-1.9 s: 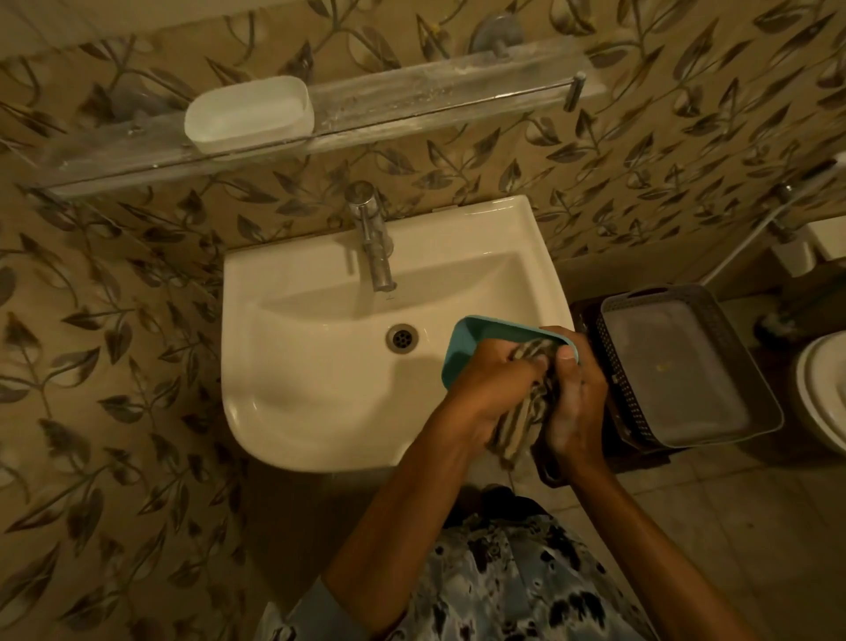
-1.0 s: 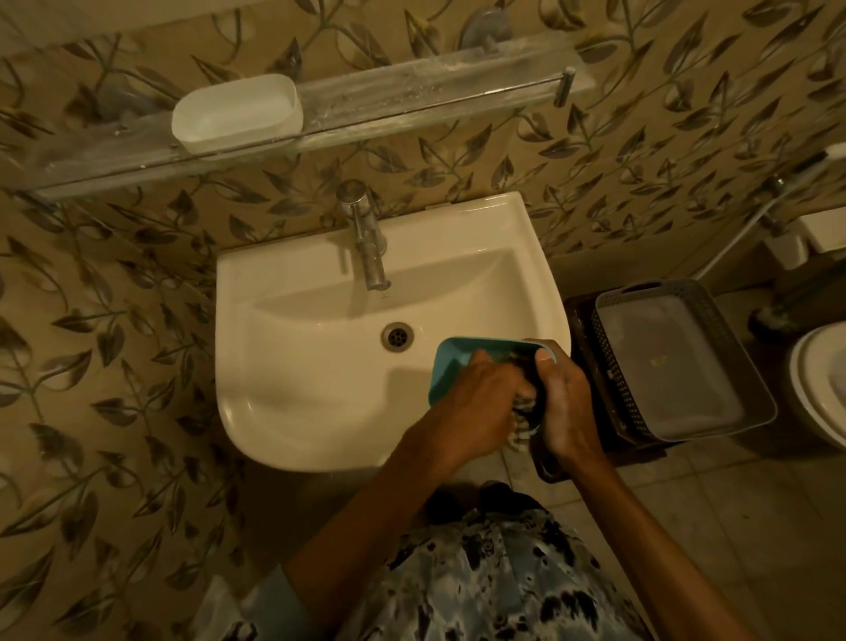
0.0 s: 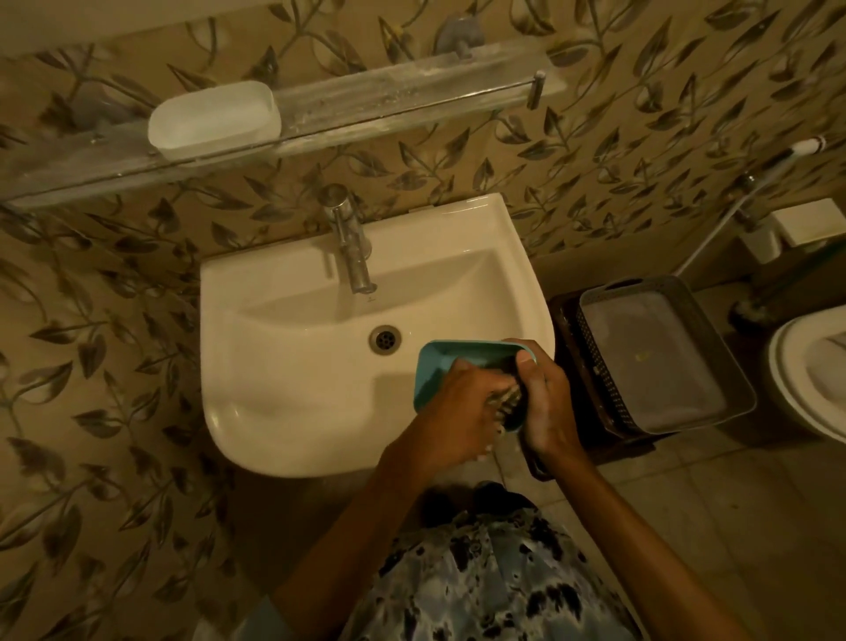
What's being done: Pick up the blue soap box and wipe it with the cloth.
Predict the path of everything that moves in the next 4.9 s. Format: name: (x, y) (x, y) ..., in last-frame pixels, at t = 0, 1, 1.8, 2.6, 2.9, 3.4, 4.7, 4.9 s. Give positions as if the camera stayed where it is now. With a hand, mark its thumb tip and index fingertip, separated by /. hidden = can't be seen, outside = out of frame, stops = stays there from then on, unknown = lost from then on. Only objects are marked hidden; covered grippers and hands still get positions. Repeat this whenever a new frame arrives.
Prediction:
blue plastic soap box: (469, 374) (450, 364) (453, 355) (435, 347) (450, 343) (458, 322) (451, 360) (453, 359)
checked cloth: (508, 400) (454, 376) (467, 383) (463, 389) (451, 366) (468, 351) (441, 378) (461, 414)
left hand: (500, 408)/(531, 393) (446, 406)/(458, 366) (444, 402)/(463, 356) (459, 378)/(483, 354) (434, 398)/(452, 344) (437, 388)/(484, 364) (441, 417)/(472, 391) (449, 415)/(488, 379)
right hand: (520, 347)/(491, 349) (483, 328)/(465, 316) (489, 322)/(469, 308) (475, 315)/(457, 291) (488, 301)/(467, 283) (543, 288)/(484, 298) (477, 331)/(427, 339) (479, 326)/(432, 329)

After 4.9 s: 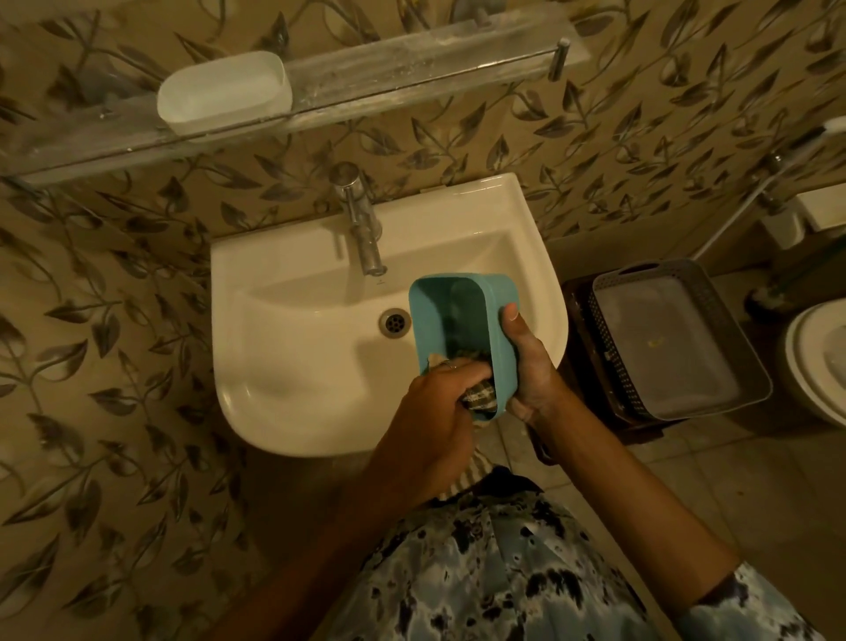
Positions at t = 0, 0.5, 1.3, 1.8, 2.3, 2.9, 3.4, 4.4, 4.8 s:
blue plastic soap box: (467, 341) (482, 328) (475, 304) (456, 302) (463, 334) (469, 309) (476, 292) (492, 286) (476, 303)
checked cloth: (475, 397) (474, 369) (458, 369) (462, 390) (459, 388) (477, 372) (457, 377) (452, 352) (452, 332)
left hand: (462, 397)/(502, 361) (445, 391)/(479, 367) (447, 373)/(469, 346) (463, 354)/(490, 326) (453, 390)/(471, 365) (469, 381)/(495, 340) (450, 335)/(469, 300) (504, 367)/(490, 310) (432, 346)/(472, 307)
right hand: (495, 307)/(445, 311) (506, 299)/(461, 301) (484, 270)/(463, 277) (473, 272)/(448, 272) (484, 301)/(451, 300) (482, 275)/(458, 277) (488, 272)/(477, 266) (508, 274)/(503, 265) (560, 288)/(452, 282)

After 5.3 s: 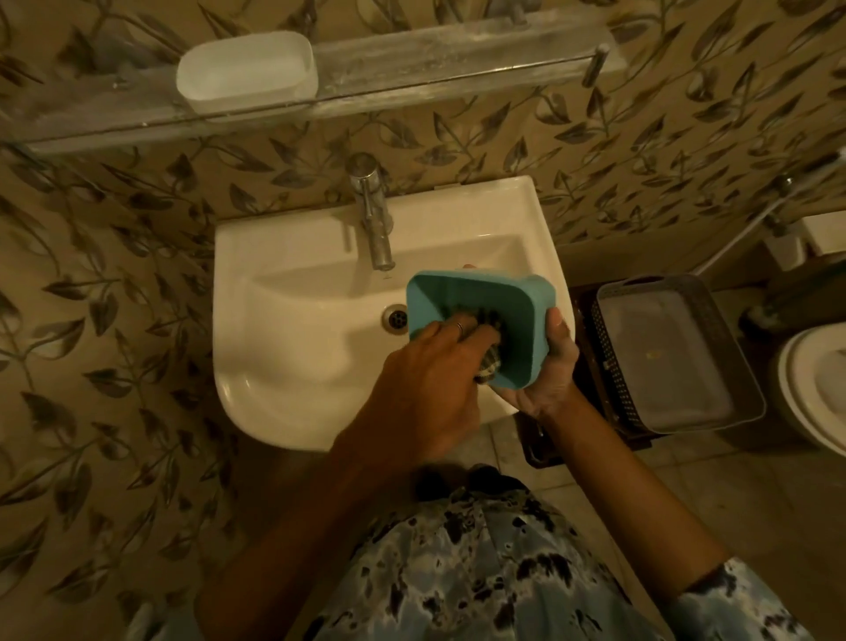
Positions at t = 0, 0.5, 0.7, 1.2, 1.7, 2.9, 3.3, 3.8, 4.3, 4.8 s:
blue plastic soap box: (481, 324) (490, 341) (495, 340) (493, 339) (480, 319) (474, 317) (465, 336) (455, 367) (507, 318) (517, 297)
checked cloth: (485, 357) (487, 371) (473, 359) (507, 382) (484, 358) (461, 308) (440, 288) (410, 297) (425, 314) (448, 340)
left hand: (470, 370)/(501, 322) (451, 381)/(493, 343) (441, 374)/(478, 331) (499, 383)/(533, 359) (470, 365)/(495, 330) (434, 292)/(437, 268) (421, 247)/(428, 273) (409, 254)/(424, 272) (404, 272)/(428, 285) (421, 317)/(446, 327)
right hand: (539, 306)/(469, 287) (538, 318)/(475, 289) (544, 316)/(479, 289) (537, 312)/(479, 295) (519, 289)/(469, 281) (472, 309)/(458, 289) (453, 352)/(477, 275) (454, 401)/(466, 295) (553, 321)/(502, 279) (508, 320)/(550, 258)

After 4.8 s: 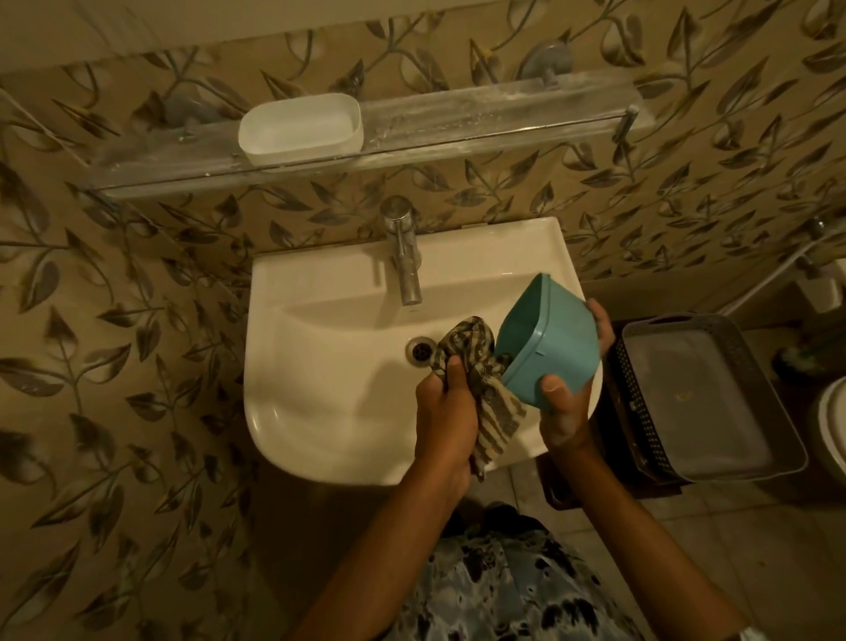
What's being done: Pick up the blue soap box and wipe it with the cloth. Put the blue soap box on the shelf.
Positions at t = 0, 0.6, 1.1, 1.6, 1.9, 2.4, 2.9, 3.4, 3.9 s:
blue plastic soap box: (549, 341) (542, 346) (548, 337) (525, 367) (530, 368) (509, 296) (439, 183) (418, 61) (413, 84)
checked cloth: (481, 383) (454, 332) (447, 406) (345, 273) (356, 256) stops
left hand: (452, 356)/(475, 367) (428, 310)/(430, 287) (435, 376)/(461, 356) (322, 252)/(341, 251) (346, 244)/(350, 249) (378, 262)/(386, 264) (406, 206)/(348, 135) (376, 84)/(336, 33) (376, 108)/(347, 69)
right hand: (540, 364)/(581, 303) (529, 355)/(580, 301) (552, 329)/(585, 303) (565, 359)/(530, 341) (582, 354)/(535, 333) (573, 275)/(508, 261) (520, 172)/(514, 153) (479, 51)/(476, 4) (465, 89)/(471, 48)

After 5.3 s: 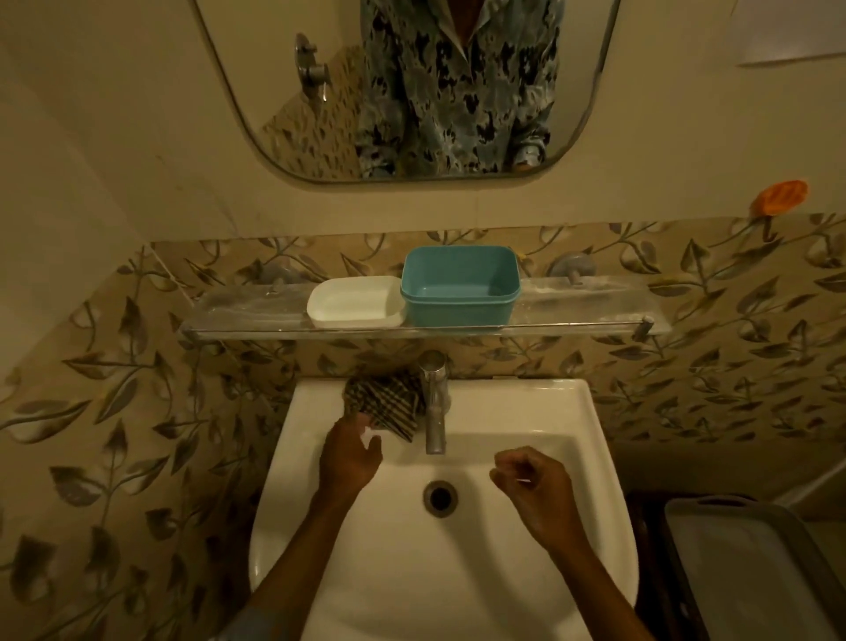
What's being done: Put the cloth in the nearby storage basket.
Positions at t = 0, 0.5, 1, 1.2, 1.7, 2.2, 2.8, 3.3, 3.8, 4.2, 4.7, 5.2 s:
checked cloth: (387, 400) (387, 403) (375, 407) (387, 441) (455, 474) (459, 512) (529, 454) (759, 499) outside (828, 542) (813, 569) (778, 619)
left hand: (377, 441)/(369, 423) (367, 404)/(351, 393) (357, 379)/(372, 381) (381, 374)/(400, 381) (468, 442)/(477, 403) (480, 414)/(472, 431) (488, 405)/(497, 400) (694, 430)/(693, 443) (812, 516)/(808, 517) (766, 516)/(757, 511) (782, 588)/(776, 583) outside
right hand: (493, 475)/(495, 465) (490, 515)/(485, 517) (433, 466)/(430, 457) (399, 439)/(412, 387) (480, 403)/(475, 392) (500, 415)/(487, 408) (626, 390)/(615, 381) outside outside outside outside outside

